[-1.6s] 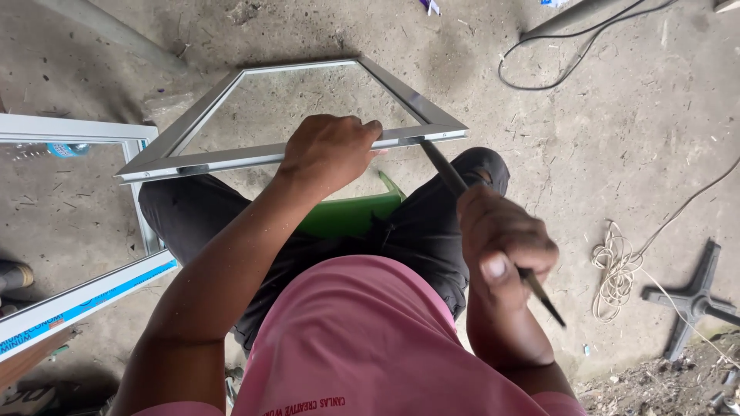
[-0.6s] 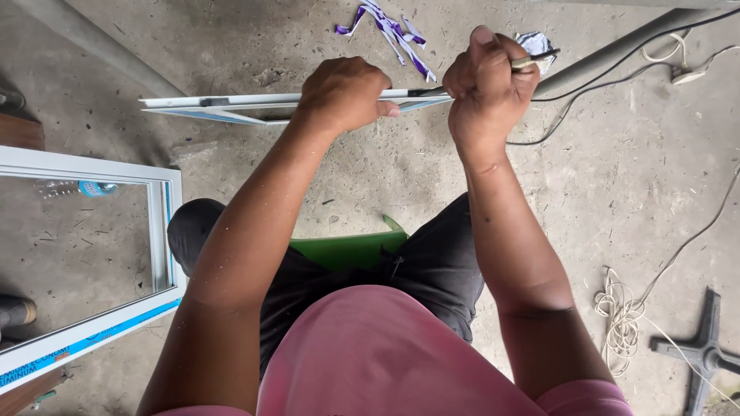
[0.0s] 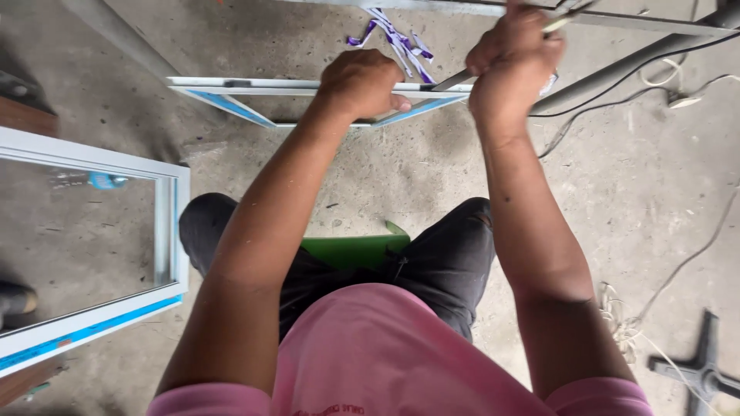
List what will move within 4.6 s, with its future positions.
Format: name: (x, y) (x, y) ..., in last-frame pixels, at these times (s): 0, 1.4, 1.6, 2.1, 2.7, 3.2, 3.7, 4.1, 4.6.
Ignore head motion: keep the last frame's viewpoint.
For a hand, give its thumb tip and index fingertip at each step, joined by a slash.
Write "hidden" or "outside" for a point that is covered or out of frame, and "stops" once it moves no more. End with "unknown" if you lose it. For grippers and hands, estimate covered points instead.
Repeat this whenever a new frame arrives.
small aluminum window sash with glass: (310, 104) (317, 126) (318, 121) (306, 118) (312, 123) (307, 125) (306, 126) (300, 128) (310, 127)
long metal hand file: (503, 55) (467, 73) (475, 77) (481, 75) (488, 73) (488, 74) (451, 70) (455, 78) (447, 76)
left hand: (407, 111)/(392, 93) (388, 117)/(370, 114) (390, 115)/(374, 112) (387, 115)/(372, 110) (387, 121)/(376, 113) (388, 123)/(375, 111) (388, 121)/(378, 107) (385, 123)/(377, 108) (386, 122)/(377, 116)
right hand: (510, 9)/(505, 49) (521, 39)/(456, 77) (535, 51)/(466, 81) (566, 56)/(489, 74) (576, 48)/(496, 74) (562, 47)/(484, 74) (513, 37)/(444, 75) (519, 37)/(450, 70) (510, 34)/(442, 76)

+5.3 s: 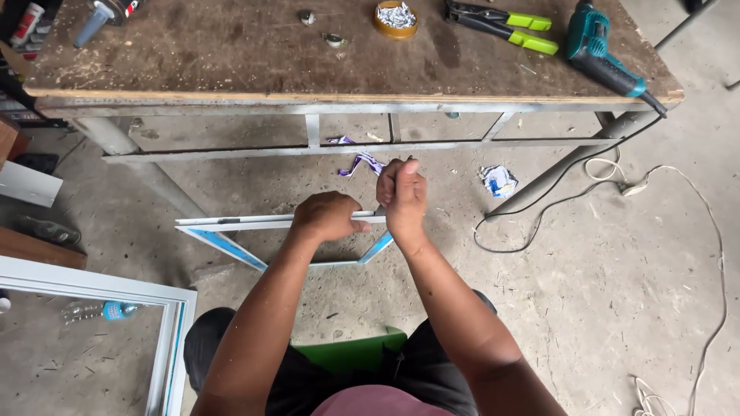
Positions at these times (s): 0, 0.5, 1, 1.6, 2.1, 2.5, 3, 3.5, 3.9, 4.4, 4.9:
small aluminum window sash with glass: (298, 238) (299, 235) (297, 235) (298, 237) (295, 237) (303, 236) (299, 239) (302, 242) (302, 268) (294, 256) (300, 260)
long metal hand file: (393, 190) (396, 188) (399, 190) (411, 194) (411, 194) (402, 194) (398, 191) (418, 191) (433, 243) (404, 232) (479, 238)
left hand: (364, 227)/(358, 227) (365, 227)/(358, 222) (366, 226)/(360, 222) (365, 225)/(360, 215) (365, 227)/(357, 217) (366, 226)/(360, 219) (366, 226)/(360, 220) (364, 236)/(361, 220) (371, 274)/(364, 249) (370, 258)/(366, 230) (369, 266)/(364, 241)
right hand: (421, 161)/(390, 193) (429, 165)/(393, 194) (436, 168)/(397, 194) (446, 170)/(404, 195) (449, 177)/(405, 196) (442, 178)/(400, 201) (430, 165)/(395, 195) (476, 165)/(425, 190) (488, 234)/(440, 253) (445, 218)/(402, 242) (546, 242)/(476, 253)

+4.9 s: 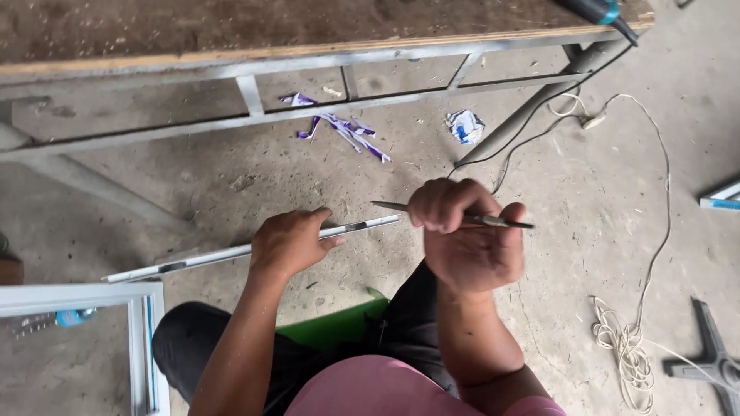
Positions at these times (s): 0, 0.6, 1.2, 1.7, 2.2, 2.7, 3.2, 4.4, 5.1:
small aluminum window sash with glass: (260, 247) (260, 253) (260, 248) (263, 259) (272, 262) (266, 258) (267, 255) (269, 255) (276, 253)
long metal hand file: (453, 215) (400, 231) (384, 226) (422, 253) (417, 274) (426, 261) (418, 244) (421, 248) (430, 244)
left hand: (338, 245)/(329, 217) (346, 253)/(326, 240) (339, 250)/(329, 230) (344, 261)/(329, 245) (348, 283)/(332, 268) (346, 268)/(327, 252) (344, 263)/(326, 251) (345, 256)/(327, 254) (351, 260)/(332, 261)
right hand: (528, 214)/(450, 231) (406, 240)/(408, 228) (397, 226)/(386, 243) (493, 273)/(457, 276) (468, 289)/(440, 281) (511, 279)/(442, 276) (483, 247)/(430, 248) (484, 258)/(431, 251) (493, 253)/(440, 250)

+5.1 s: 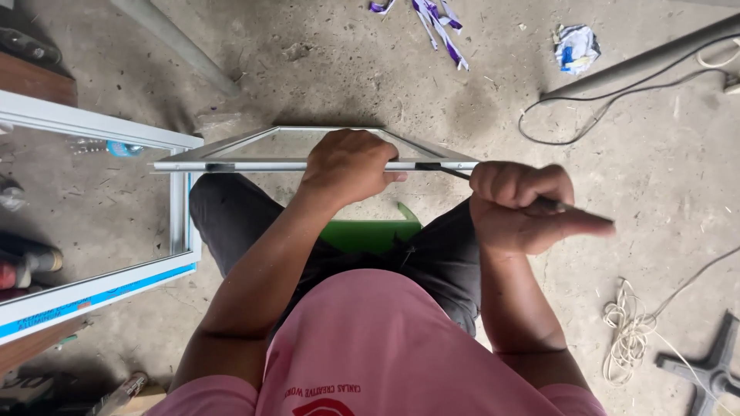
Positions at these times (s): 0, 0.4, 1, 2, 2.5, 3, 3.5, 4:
long metal hand file: (520, 194) (583, 245) (546, 219) (517, 194) (583, 231) (531, 229) (530, 217) (532, 212)
left hand: (401, 177)/(379, 172) (399, 197)/(386, 187) (389, 185)/(384, 174) (398, 173)/(378, 165) (396, 182)/(381, 174) (389, 198)/(381, 188) (390, 192)/(381, 181) (395, 186)/(380, 176)
right hand: (611, 234)/(528, 205) (711, 348)/(607, 275) (646, 277)/(559, 246) (594, 236)/(512, 206) (688, 309)/(600, 245) (634, 302)/(540, 251) (631, 278)/(540, 237) (625, 255)/(536, 227)

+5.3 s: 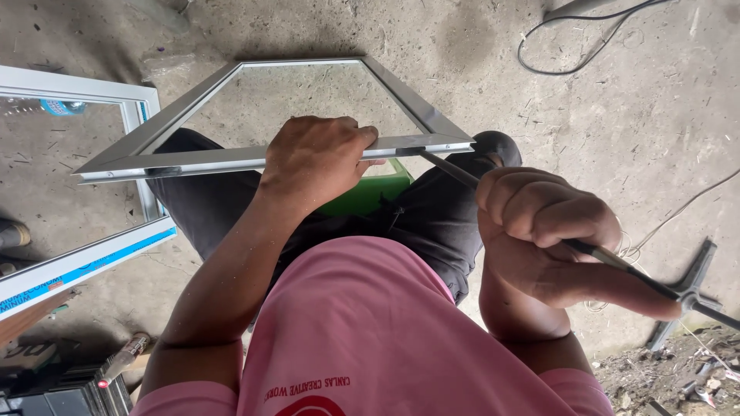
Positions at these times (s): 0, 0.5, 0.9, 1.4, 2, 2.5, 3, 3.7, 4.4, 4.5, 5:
small aluminum window sash with glass: (295, 104) (287, 96) (288, 89) (287, 82) (289, 93) (292, 87) (282, 101) (280, 92) (286, 89) (281, 85) (265, 86)
long metal hand file: (555, 228) (495, 193) (513, 193) (528, 174) (571, 223) (558, 193) (613, 247) (544, 196) (540, 201) (565, 219) (626, 242)
left hand: (364, 161)/(360, 147) (371, 157)/(363, 142) (367, 147)/(365, 140) (372, 146)/(362, 132) (376, 145)/(361, 131) (374, 143)/(366, 126) (378, 146)/(357, 132) (378, 144)/(357, 130) (374, 151)/(367, 137) (370, 149)/(363, 137) (361, 133)/(335, 124)
right hand: (662, 319)/(545, 243) (591, 269)/(497, 209) (616, 271)/(520, 231) (636, 253)/(534, 204) (690, 323)/(571, 236) (675, 276)/(554, 209) outside/(624, 259) (681, 289)/(555, 216) (645, 283)/(532, 219) (677, 316)/(562, 235) outside/(675, 295)

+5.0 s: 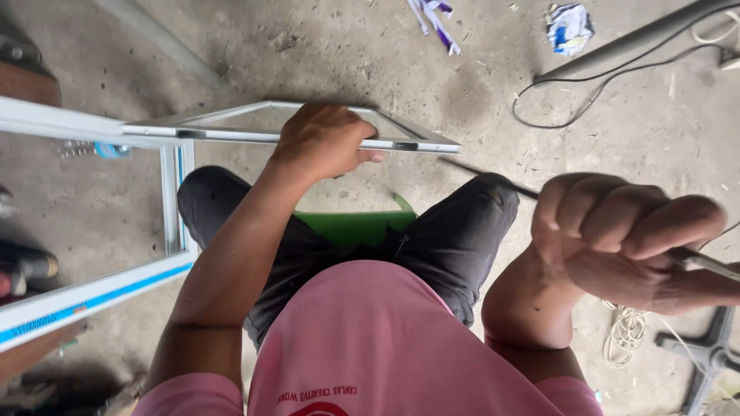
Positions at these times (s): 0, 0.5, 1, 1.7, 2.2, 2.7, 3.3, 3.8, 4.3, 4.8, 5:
small aluminum window sash with glass: (303, 122) (317, 145) (312, 145) (310, 140) (317, 148) (314, 139) (316, 140) (325, 143) (327, 137) (320, 140) (321, 144)
long metal hand file: (595, 220) (617, 223) (516, 126) (519, 105) (529, 111) (515, 116) (522, 111) (531, 91) (544, 88) (534, 86) (535, 86)
left hand: (379, 161)/(357, 154) (407, 161)/(379, 151) (404, 154)/(374, 143) (398, 153)/(379, 136) (398, 158)/(380, 146) (399, 158)/(380, 139) (397, 159)/(380, 139) (398, 160)/(382, 142) (398, 155)/(380, 135) (398, 153)/(377, 130) (400, 154)/(382, 128)
right hand: outside/(639, 259) (700, 263)/(629, 218) (588, 118)/(515, 116) (602, 96)/(523, 108) (605, 93)/(547, 94) (604, 109)/(529, 109) (614, 88)/(535, 98) (611, 72)/(532, 83) (625, 77)/(542, 85) (623, 76)/(539, 89) (617, 63)/(539, 72)

